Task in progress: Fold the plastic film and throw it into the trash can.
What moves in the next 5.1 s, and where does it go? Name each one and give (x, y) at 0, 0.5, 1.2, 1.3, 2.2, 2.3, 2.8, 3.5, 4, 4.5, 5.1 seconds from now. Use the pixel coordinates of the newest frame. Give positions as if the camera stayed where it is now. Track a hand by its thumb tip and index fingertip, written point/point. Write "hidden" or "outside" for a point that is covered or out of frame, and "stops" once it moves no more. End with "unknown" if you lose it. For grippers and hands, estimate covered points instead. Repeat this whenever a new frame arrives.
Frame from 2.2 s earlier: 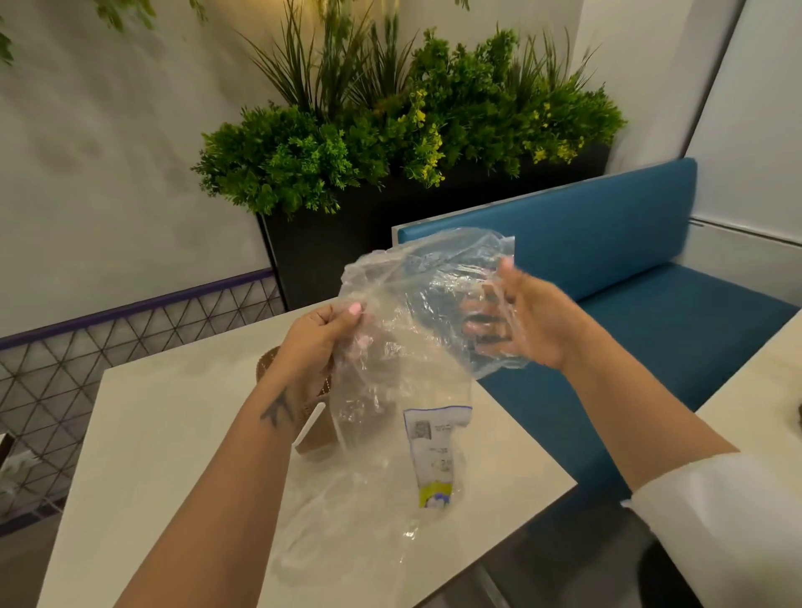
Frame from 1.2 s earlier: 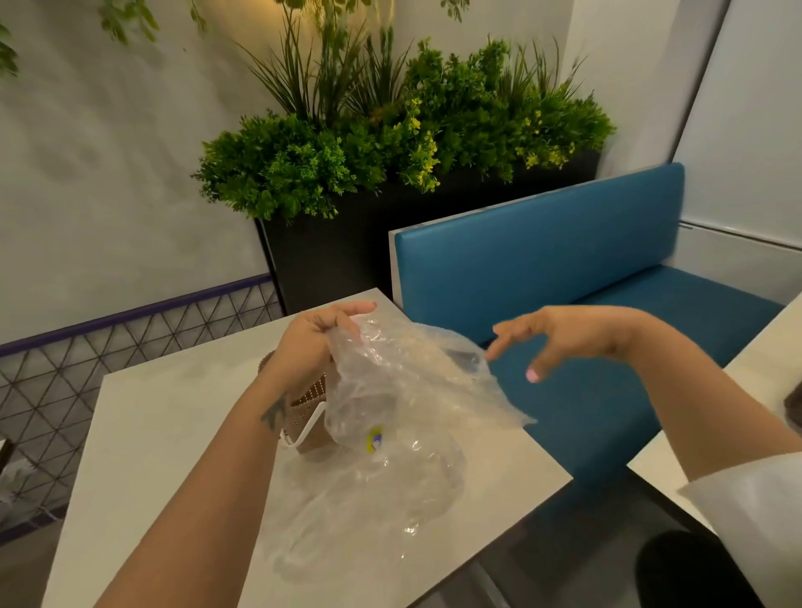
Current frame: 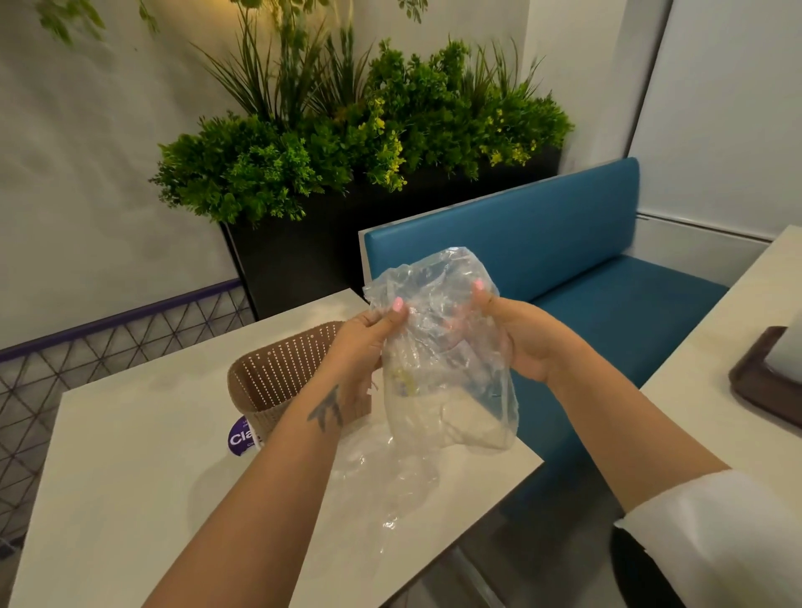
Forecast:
clear plastic bag with printed label: (445, 349) (428, 287) (436, 306) (438, 317) (482, 305) (488, 310) (530, 332) outside hidden hidden hidden
left hand: (407, 301)/(412, 322) (394, 295)/(405, 311) (414, 322)/(414, 300) (416, 332)/(417, 306) (447, 337)/(466, 321) (459, 340)/(478, 332) (520, 357)/(524, 342) outside unknown
right hand: (463, 287)/(444, 311) (478, 279)/(463, 308) (472, 323)/(470, 304) (473, 336)/(457, 322) (505, 316)/(490, 277) (495, 297)/(478, 285) (536, 283)/(537, 275) outside unknown

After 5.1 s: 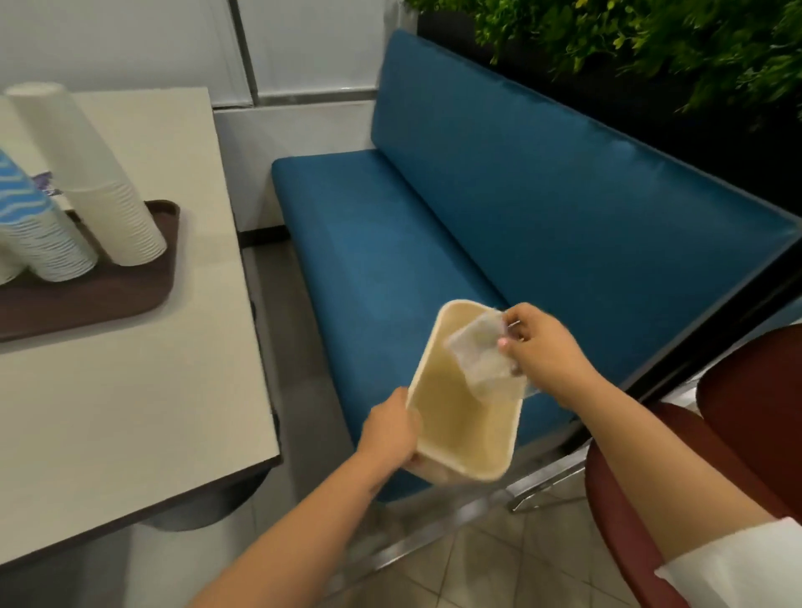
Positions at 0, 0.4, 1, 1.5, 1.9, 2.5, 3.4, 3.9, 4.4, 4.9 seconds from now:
clear plastic bag with printed label: (484, 353) (392, 465) (284, 597) (302, 566) (321, 542) hidden hidden hidden hidden hidden
cream plastic trash can: (466, 395) outside outside (263, 581) (300, 554) outside stops
left hand: (406, 414)/(418, 409) (234, 585)/(255, 559) outside/(184, 590) (241, 529)/(252, 521) (268, 506)/(277, 487) (205, 573)/(215, 543) unknown
right hand: (501, 338)/(496, 330) (333, 587)/(334, 591) outside/(287, 573) (330, 585)/(311, 566) (353, 544)/(338, 538) outside/(231, 598) unknown

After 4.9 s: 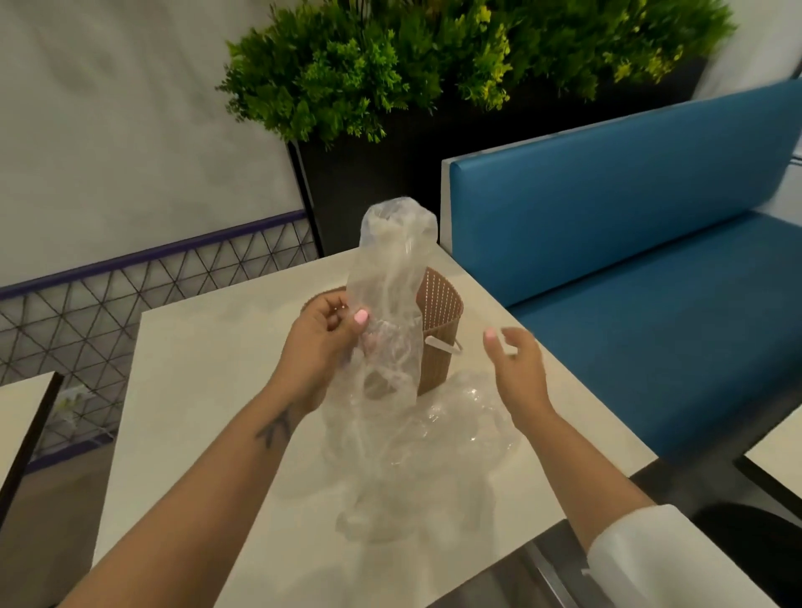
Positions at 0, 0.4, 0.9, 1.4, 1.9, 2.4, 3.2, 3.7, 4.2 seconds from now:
clear plastic film sleeve: (388, 326) (488, 357) (773, 443) outside outside outside outside outside hidden
left hand: (365, 311)/(365, 300) (459, 335)/(481, 332) (792, 481)/(756, 458) outside outside outside outside outside unknown
right hand: (484, 328)/(494, 327) (521, 307)/(527, 322) (786, 329)/(757, 316) outside unknown

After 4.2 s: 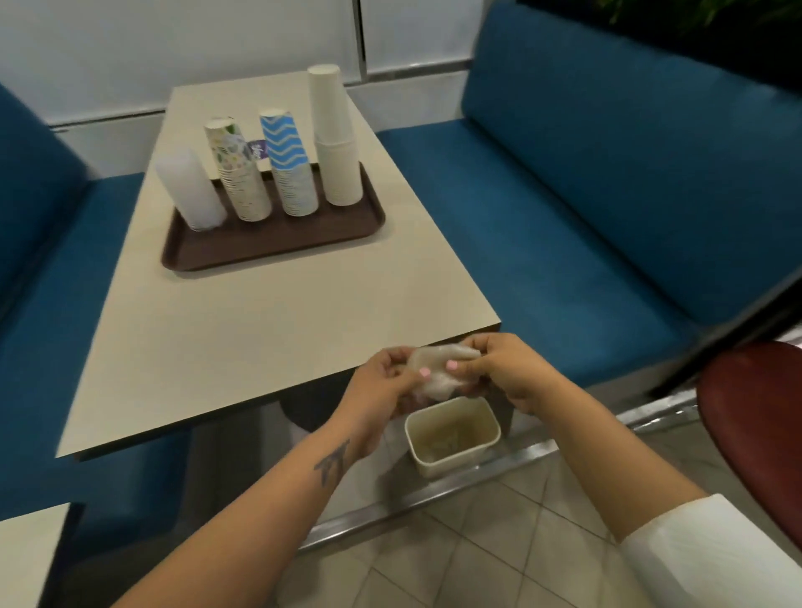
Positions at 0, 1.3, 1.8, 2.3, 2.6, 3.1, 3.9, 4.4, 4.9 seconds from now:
clear plastic film sleeve: (441, 370) hidden (433, 452) hidden hidden hidden hidden hidden hidden
right hand: (442, 368)/(448, 363) (454, 434)/(456, 429) (455, 418)/(458, 413) (405, 412)/(401, 407) (320, 446)/(313, 438) outside outside outside unknown

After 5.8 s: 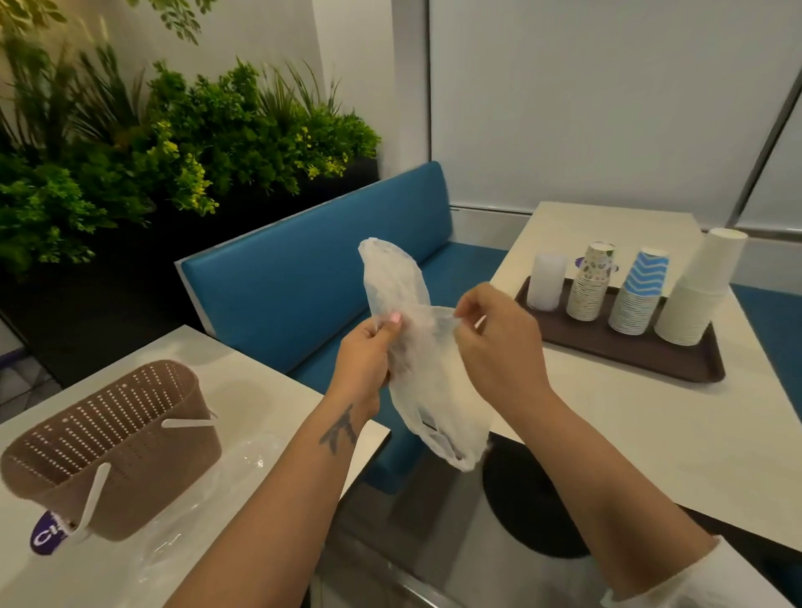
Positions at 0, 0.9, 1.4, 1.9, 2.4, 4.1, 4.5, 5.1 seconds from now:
translucent plastic film sleeve: (420, 357) (449, 366) (451, 332) (470, 327) (524, 364) outside hidden hidden
left hand: (398, 312)/(408, 323) (449, 331)/(472, 356) (469, 323)/(471, 337) (485, 327)/(486, 328) (546, 363)/(529, 362) outside unknown
right hand: (461, 317)/(457, 312) (445, 375)/(441, 367) (454, 349)/(471, 375) (483, 327)/(475, 344) (527, 364)/(544, 343) outside outside outside

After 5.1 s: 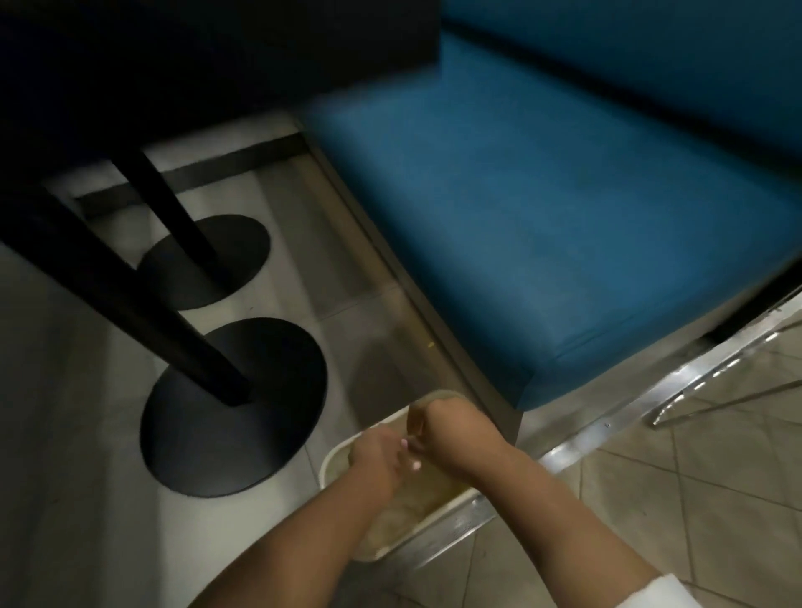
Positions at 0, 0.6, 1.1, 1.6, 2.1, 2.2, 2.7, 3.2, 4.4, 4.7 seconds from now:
left hand: (388, 437)/(390, 430) outside unknown

